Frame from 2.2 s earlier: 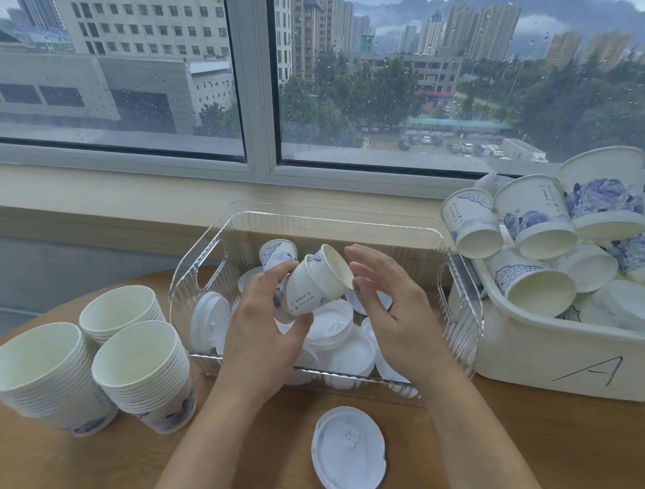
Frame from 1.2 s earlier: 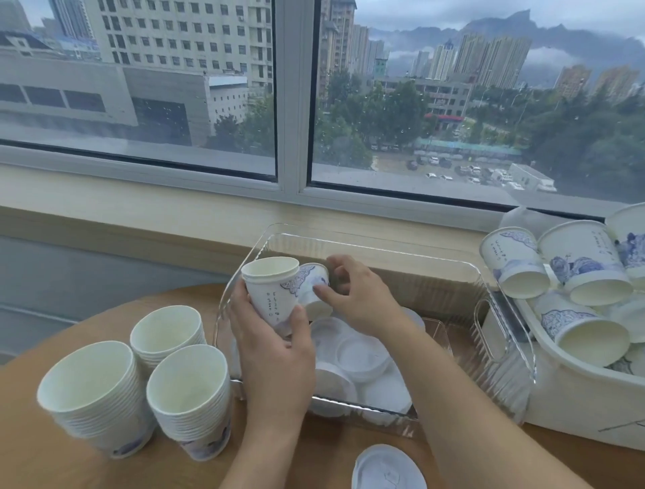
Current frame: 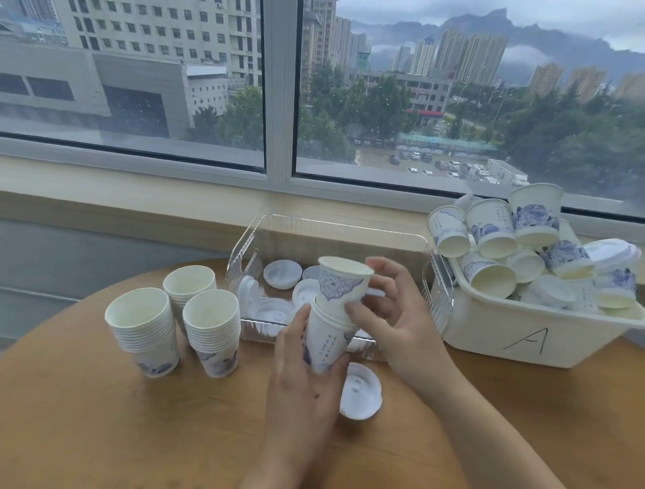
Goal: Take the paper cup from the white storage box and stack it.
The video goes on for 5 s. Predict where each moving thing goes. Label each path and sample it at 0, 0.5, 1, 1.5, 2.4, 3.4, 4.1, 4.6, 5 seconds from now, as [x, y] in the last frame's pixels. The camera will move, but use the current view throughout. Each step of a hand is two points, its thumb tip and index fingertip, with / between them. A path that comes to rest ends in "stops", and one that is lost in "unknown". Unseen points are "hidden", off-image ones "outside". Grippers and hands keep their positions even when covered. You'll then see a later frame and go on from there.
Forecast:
stack of blue-patterned paper cups: [328, 338] [320, 358] [368, 358] [466, 299] [456, 276] [465, 271] [445, 266] [427, 265] [427, 266]
blue-patterned paper cup: [342, 284] [327, 328] [384, 333] hidden hidden hidden hidden hidden hidden
blue-patterned paper cup: [535, 214] [535, 214] [535, 214] [535, 214] [531, 214] [514, 201] [451, 237] hidden hidden
left hand: [346, 357]/[309, 305] [341, 380]/[303, 324] [384, 393]/[354, 327] [479, 325]/[451, 266] [471, 297]/[451, 250] [478, 295]/[454, 234] [460, 289]/[423, 226] [445, 286]/[413, 229] [443, 287]/[409, 228]
right hand: [348, 305]/[364, 264] [351, 332]/[345, 307] [399, 341]/[401, 317] [516, 269]/[531, 244] [526, 197]/[552, 179] [519, 198]/[545, 179] [503, 209]/[524, 189] [469, 228]/[498, 194] [479, 232]/[501, 194]

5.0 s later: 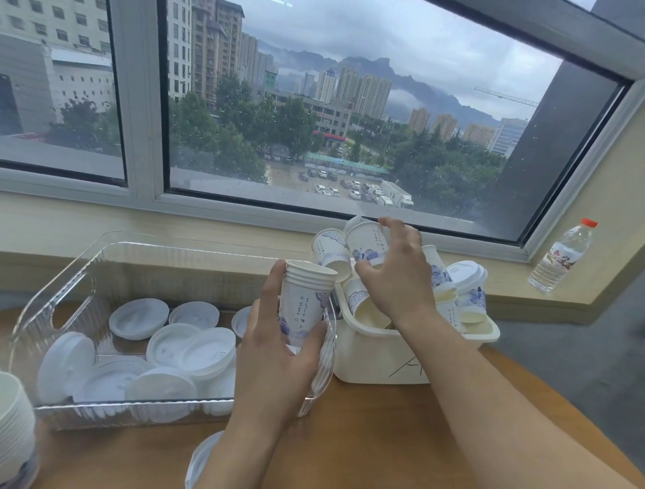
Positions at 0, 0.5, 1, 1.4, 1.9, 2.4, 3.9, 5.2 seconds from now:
stack of blue-patterned paper cups: [304, 303] [316, 305] [320, 314] [317, 314] [299, 298] [277, 297] [271, 318] [408, 353]
blue-patterned paper cup: [367, 245] [339, 231] [320, 241] [316, 241] [306, 259] hidden hidden hidden
blue-patterned paper cup: [332, 251] [332, 251] [332, 251] [332, 251] [332, 251] [333, 255] [327, 240] [392, 306]
left hand: [324, 325]/[282, 261] [332, 332]/[294, 260] [335, 336]/[300, 259] [332, 335]/[297, 259] [321, 327]/[272, 253] [297, 318]/[261, 261] [288, 343]/[244, 273] [434, 382]/[394, 296]
right hand: [361, 259]/[378, 220] [347, 245]/[364, 198] [331, 266]/[335, 210] [332, 255]/[348, 191] [338, 263]/[324, 250] [334, 252]/[338, 229] [327, 231]/[348, 218] [441, 311]/[443, 287]

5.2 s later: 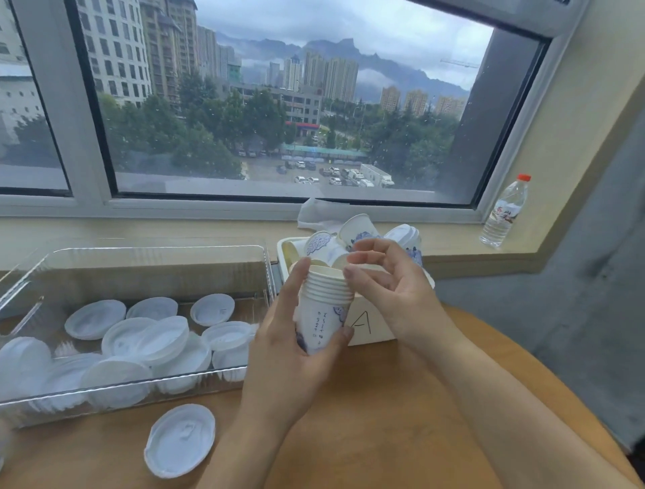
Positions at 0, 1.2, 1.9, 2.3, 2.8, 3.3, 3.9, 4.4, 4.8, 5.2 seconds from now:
stack of blue-patterned paper cups: [324, 308] [304, 295] [303, 294] [294, 291] [285, 288] [286, 290] [300, 294] [295, 294] [275, 287] [251, 283]
blue-patterned paper cup: [358, 233] [328, 224] [304, 244] [298, 257] hidden hidden hidden hidden hidden hidden
blue-patterned paper cup: [324, 247] [324, 247] [324, 247] [324, 247] [323, 244] [327, 246] [301, 228] [300, 238] [282, 250] hidden
left hand: [351, 330]/[307, 259] [333, 318]/[288, 248] [334, 315]/[276, 244] [324, 310]/[264, 242] [311, 305]/[261, 243] [314, 309]/[264, 243] [331, 320]/[277, 244] [323, 317]/[270, 243] [305, 304]/[240, 239] [281, 300]/[226, 237]
right hand: [348, 266]/[355, 247] [329, 222]/[342, 192] [326, 253]/[325, 228] [326, 273]/[320, 251] [328, 250]/[335, 227] [322, 253]/[331, 233] [308, 239]/[311, 196] [315, 247]/[310, 209] [307, 272]/[296, 243] [317, 275]/[316, 241]

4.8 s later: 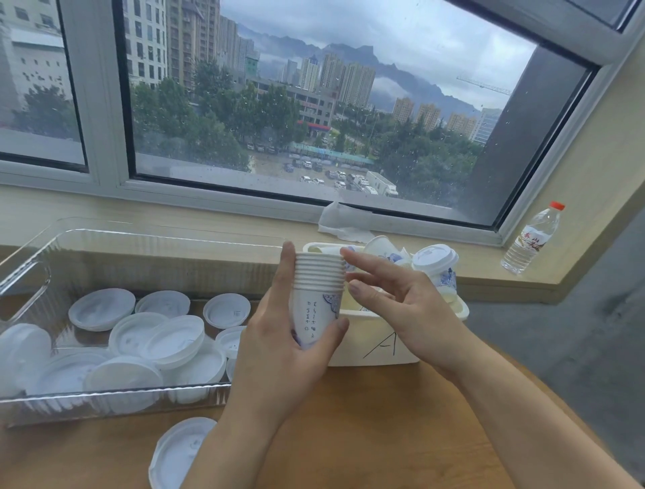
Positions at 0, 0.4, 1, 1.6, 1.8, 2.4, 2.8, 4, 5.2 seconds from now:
stack of blue-patterned paper cups: [316, 300] [289, 293] [295, 293] [309, 298] [318, 302] [323, 300] [319, 302] [305, 377] outside
blue-patterned paper cup: [352, 291] [352, 291] [343, 284] [367, 255] [354, 261] [323, 259] hidden hidden hidden
blue-patterned paper cup: [390, 298] [390, 298] [390, 298] [390, 298] [390, 298] [390, 298] [392, 299] [314, 291] [82, 472]
left hand: [346, 323]/[285, 243] [318, 315]/[268, 239] [318, 323]/[277, 247] [318, 331]/[297, 255] [324, 336]/[308, 259] [346, 340]/[299, 245] [342, 339]/[306, 251] [334, 421]/[279, 315] outside/[5, 463]
right hand: [351, 287]/[341, 253] [355, 289]/[356, 252] [363, 269]/[359, 261] [395, 248]/[394, 241] [381, 255]/[377, 247] [380, 256]/[380, 249] [382, 291]/[389, 262] [335, 309]/[346, 274] outside/[128, 455]

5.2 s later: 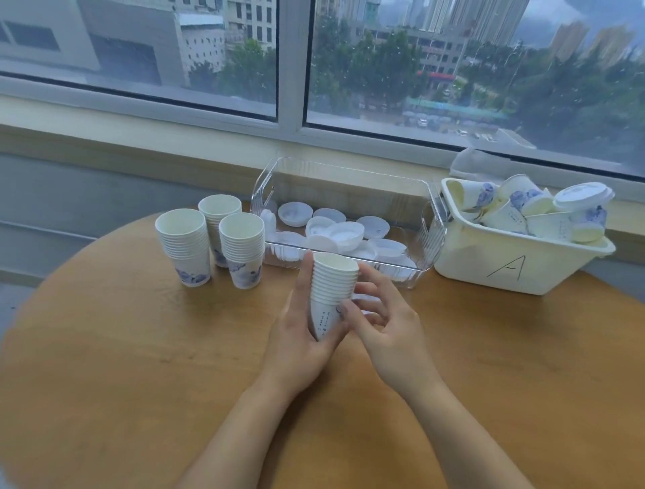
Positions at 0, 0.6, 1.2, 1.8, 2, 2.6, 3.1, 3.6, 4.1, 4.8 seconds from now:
stack of blue-patterned paper cups: [331, 294] [274, 286] [211, 269] [203, 269] stops
white storage box marked A: [514, 245] [514, 245] [514, 245] [514, 245] [514, 245] [514, 245] [521, 243] [539, 276] [568, 326] [486, 346]
left hand: [350, 318]/[305, 251] [287, 309]/[248, 253] [231, 295]/[187, 252] [225, 301]/[171, 255] [219, 307]/[162, 262] [463, 261]/[461, 227] [490, 243]/[492, 226] [504, 270]/[510, 262] [534, 325]/[539, 319] [458, 360]/[445, 344]
right hand: [344, 304]/[355, 263] [284, 306]/[300, 259] [251, 278]/[262, 239] [258, 275]/[266, 243] [284, 291]/[287, 257] [542, 250]/[551, 226] [559, 257]/[558, 245] [591, 294]/[590, 281] [631, 353]/[633, 339] [552, 376]/[558, 359]

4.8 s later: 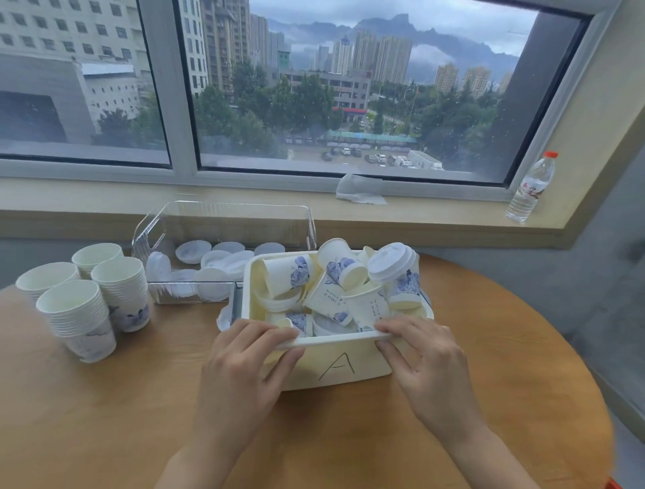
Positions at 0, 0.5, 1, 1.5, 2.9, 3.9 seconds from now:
white storage box marked A: [336, 333] [306, 329] stops
blue-patterned paper cup: [367, 308] [367, 308] [356, 268] [307, 286] [169, 236] [136, 271]
blue-patterned paper cup: [401, 287] [401, 287] [383, 280] [350, 276] [326, 317] [326, 317]
blue-patterned paper cup: [285, 273] [285, 273] [285, 273] [285, 273] [249, 261] [181, 233]
left hand: [298, 347]/[293, 337] [275, 323]/[273, 314] [364, 287]/[362, 254] [317, 285]/[311, 272] [209, 259]/[183, 226] [207, 294]/[180, 260]
right hand: [380, 344]/[379, 329] [390, 276]/[413, 248] [355, 292]/[365, 256] [336, 293]/[347, 257] [260, 283]/[249, 252] [226, 254]/[233, 219]

